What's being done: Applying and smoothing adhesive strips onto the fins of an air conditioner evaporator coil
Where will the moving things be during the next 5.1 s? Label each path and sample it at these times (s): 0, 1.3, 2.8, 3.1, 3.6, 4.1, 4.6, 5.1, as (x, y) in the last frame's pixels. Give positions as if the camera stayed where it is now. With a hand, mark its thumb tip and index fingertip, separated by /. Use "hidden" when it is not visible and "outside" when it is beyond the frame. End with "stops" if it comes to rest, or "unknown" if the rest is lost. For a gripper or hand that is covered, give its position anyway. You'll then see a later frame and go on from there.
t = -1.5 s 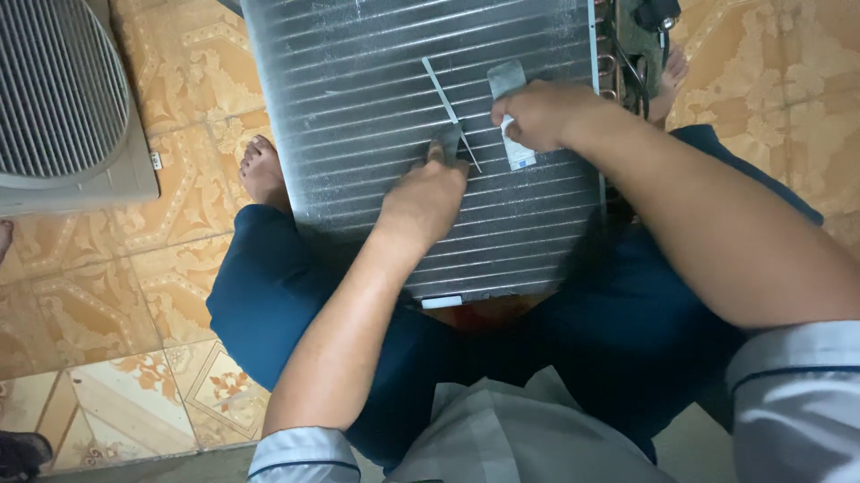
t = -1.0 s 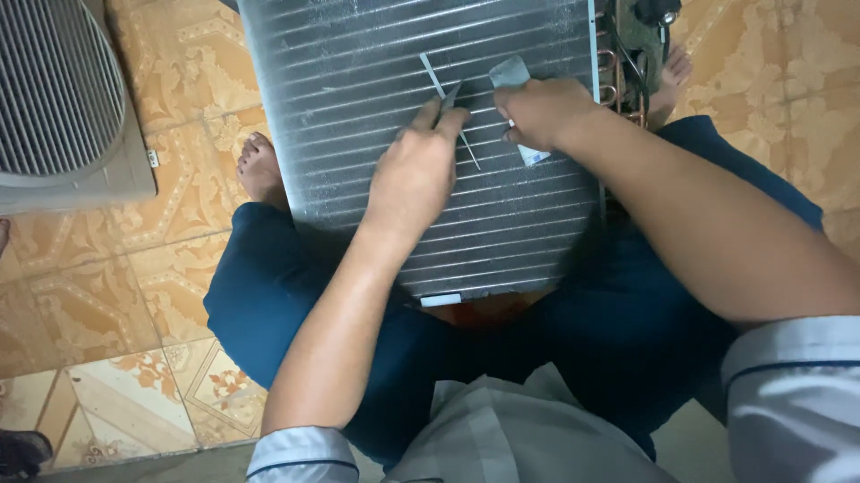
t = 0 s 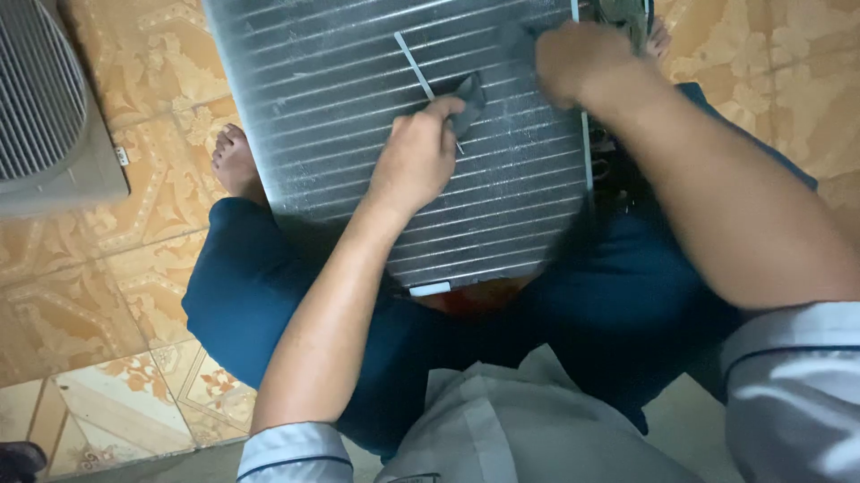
small grey metal scraper blade: (468, 103) (484, 124) stops
wide metal scraper plate with label: (521, 51) (525, 106) (523, 93) (519, 101) (519, 98) (522, 108) stops
left hand: (442, 135)/(459, 104) (459, 151)/(473, 121) (455, 157)/(471, 110) (455, 151)/(470, 111) (442, 164)/(473, 126) (447, 159)/(472, 131) (454, 150)/(470, 116) (455, 146)/(473, 116)
right hand: (576, 85)/(572, 85) (551, 119)/(574, 127) (547, 104)/(572, 109) (547, 109)/(563, 109) (548, 107)/(560, 103) (548, 116)/(573, 121) (544, 117)/(569, 122) (546, 115)/(565, 119)

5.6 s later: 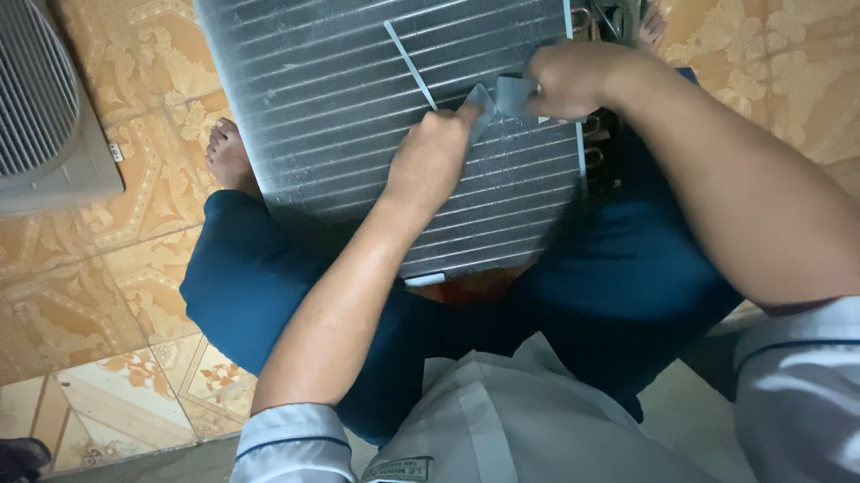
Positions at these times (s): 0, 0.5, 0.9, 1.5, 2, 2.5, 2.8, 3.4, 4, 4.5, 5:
small grey metal scraper blade: (480, 109) (480, 107) (474, 112) (487, 139) (482, 134) (481, 135) (481, 138) (479, 135) (476, 135) (475, 130) (490, 116)
wide metal scraper plate with label: (516, 97) (520, 63) (529, 86) (522, 102) (526, 102) (526, 101) (527, 107) (517, 108) (514, 110) (537, 91) (533, 88)
left hand: (450, 136)/(476, 96) (456, 138)/(473, 105) (449, 144)/(463, 106) (465, 162)/(485, 155) (461, 171)/(482, 149) (459, 174)/(467, 170) (454, 174)/(469, 169) (453, 175)/(479, 155) (453, 176)/(470, 171) (454, 172)/(477, 142) (461, 154)/(485, 106)
right hand: (537, 110)/(563, 113) (562, 77)/(554, 56) (553, 97)/(579, 99) (553, 108)/(571, 112) (550, 115)/(581, 117) (551, 110)/(576, 118) (561, 111)/(575, 122) (562, 121)/(565, 136) (541, 121)/(554, 123) (579, 95)/(587, 99) (570, 98)/(583, 108)

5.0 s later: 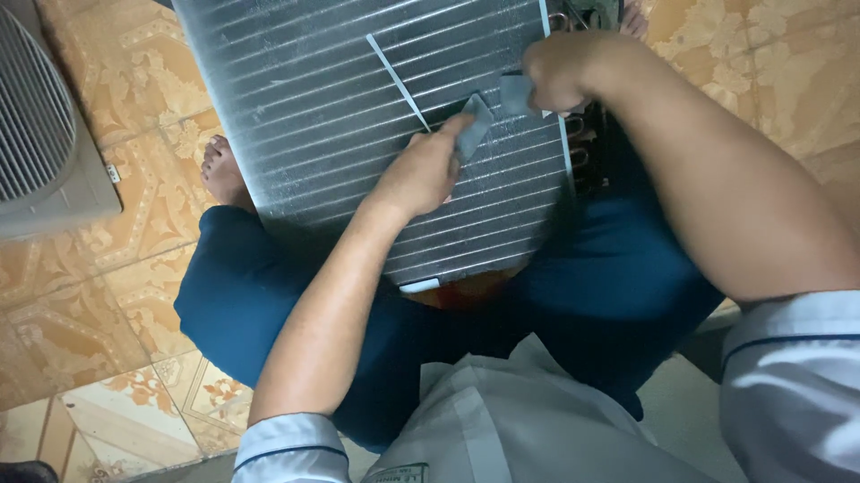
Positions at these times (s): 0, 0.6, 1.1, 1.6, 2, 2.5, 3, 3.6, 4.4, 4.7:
small grey metal scraper blade: (474, 123) (469, 113) (461, 98) (454, 103) (459, 103) (460, 97) (478, 114) (475, 121) stops
wide metal scraper plate with label: (516, 94) (521, 97) (502, 66) (504, 80) (520, 79) (525, 81) (520, 93) (511, 96) stops
left hand: (447, 162)/(469, 114) (447, 162)/(466, 131) (443, 155)/(443, 130) (431, 155)/(444, 132) (442, 153)/(451, 123) (439, 145)/(452, 107) (459, 162)/(476, 110) (460, 167)/(477, 142) (463, 170)/(474, 127) (458, 168)/(467, 116)
right hand: (553, 103)/(567, 111) (558, 105)/(573, 117) (528, 70)/(520, 48) (534, 87)/(519, 61) (590, 90)/(587, 99) (592, 88)/(581, 98) (579, 96)/(572, 107) (549, 98)/(569, 116) (554, 103)/(567, 115) (569, 98)/(566, 114)

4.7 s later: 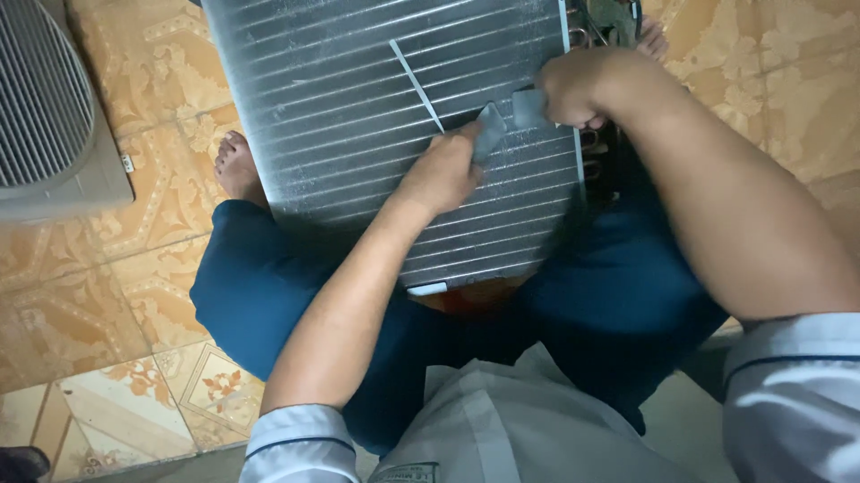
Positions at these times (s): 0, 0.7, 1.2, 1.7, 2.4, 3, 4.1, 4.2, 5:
small grey metal scraper blade: (488, 130) (492, 127) (492, 129) (492, 133) (487, 126) (484, 146) (486, 156) stops
wide metal scraper plate with label: (529, 109) (528, 111) (527, 113) (523, 117) (527, 99) (537, 127) (517, 141) (516, 141) (505, 143)
left hand: (470, 174)/(481, 124) (476, 170)/(489, 118) (476, 170)/(487, 120) (477, 171)/(487, 118) (459, 168)/(477, 116) (453, 180)/(477, 149) (459, 181)/(484, 168) (459, 181)/(482, 158) (467, 181)/(480, 157)
right hand: (583, 111)/(579, 126) (568, 112)/(572, 128) (569, 114)/(580, 134) (559, 117)/(569, 134) (584, 100)/(547, 95) (563, 128)/(583, 136) (554, 142)/(572, 155) (551, 142)/(568, 155) (541, 146)/(556, 154)

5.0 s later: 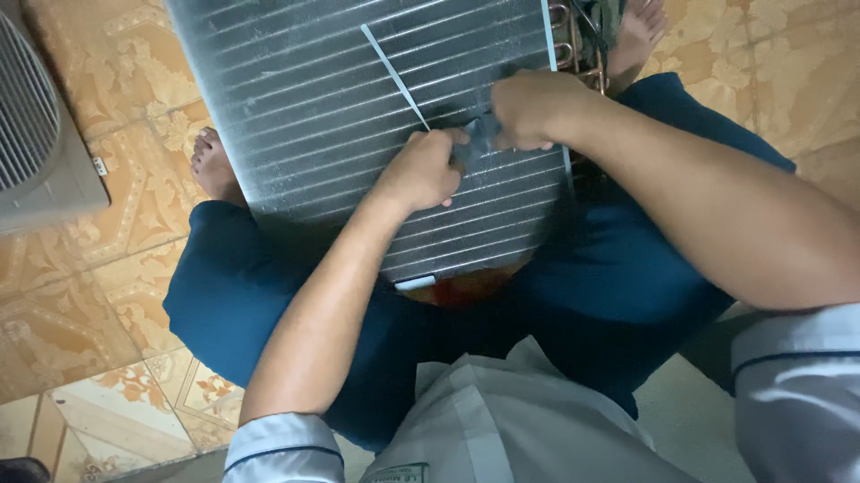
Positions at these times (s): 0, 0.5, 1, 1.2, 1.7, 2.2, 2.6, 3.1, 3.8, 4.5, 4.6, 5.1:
small grey metal scraper blade: (472, 144) (439, 97) (456, 114) (456, 110) (459, 112) (459, 116) (457, 117) (451, 107) (456, 112) stops
wide metal scraper plate with label: (489, 127) (510, 80) (507, 100) (503, 98) (494, 98) (493, 99) (484, 102) (497, 92) (491, 100) stops
left hand: (451, 169)/(464, 143) (420, 133)/(427, 101) (431, 154)/(449, 109) (431, 153)/(446, 107) (434, 151)/(448, 109) (439, 151)/(452, 123) (436, 150)/(459, 116) (431, 147)/(438, 103) (437, 146)/(445, 104) (434, 149)/(446, 112) stops
right hand: (526, 128)/(542, 136) (536, 84)/(562, 91) (543, 101)/(542, 99) (546, 99)/(562, 110) (539, 101)/(551, 111) (535, 106)/(553, 118) (512, 116)/(515, 91) (530, 90)/(542, 91) (534, 104)/(544, 118) (540, 109)/(551, 122) (537, 104)/(549, 125) (545, 106)/(551, 123)

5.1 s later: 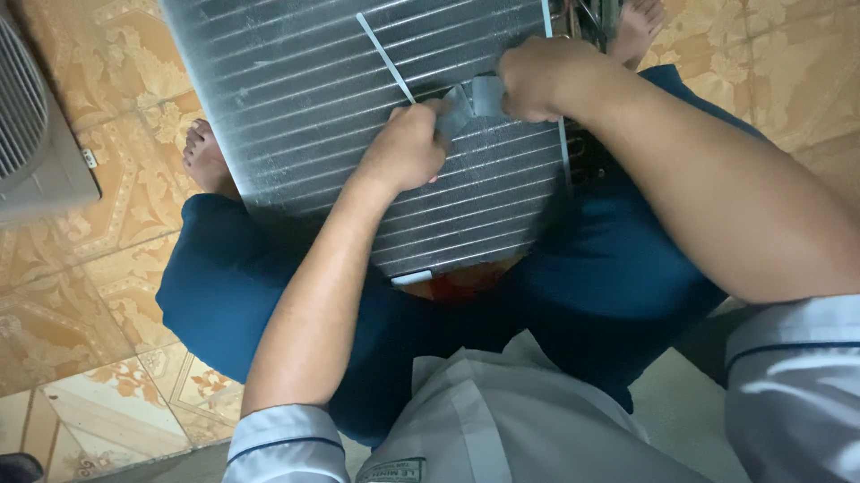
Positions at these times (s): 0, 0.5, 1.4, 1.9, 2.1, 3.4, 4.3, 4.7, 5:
small grey metal scraper blade: (454, 110) (453, 111) (453, 111) (456, 112) (453, 110) (449, 93) (448, 99) (442, 74) (442, 59)
wide metal scraper plate with label: (489, 95) (488, 96) (486, 95) (484, 98) (484, 93) (486, 81) (485, 81) (495, 48) (493, 51)
left hand: (437, 144)/(446, 109) (438, 140)/(447, 104) (433, 151)/(444, 114) (436, 148)/(445, 112) (437, 141)/(448, 105) (428, 139)/(441, 94) (432, 138)/(445, 100) (418, 130)/(438, 73) (404, 124)/(417, 54)
right hand: (543, 101)/(549, 118) (532, 96)/(541, 113) (526, 102)/(547, 118) (536, 110)/(542, 119) (521, 92)/(532, 100) (523, 81)/(536, 81) (518, 85)/(523, 80) (547, 61)/(520, 43) (550, 62)/(526, 45)

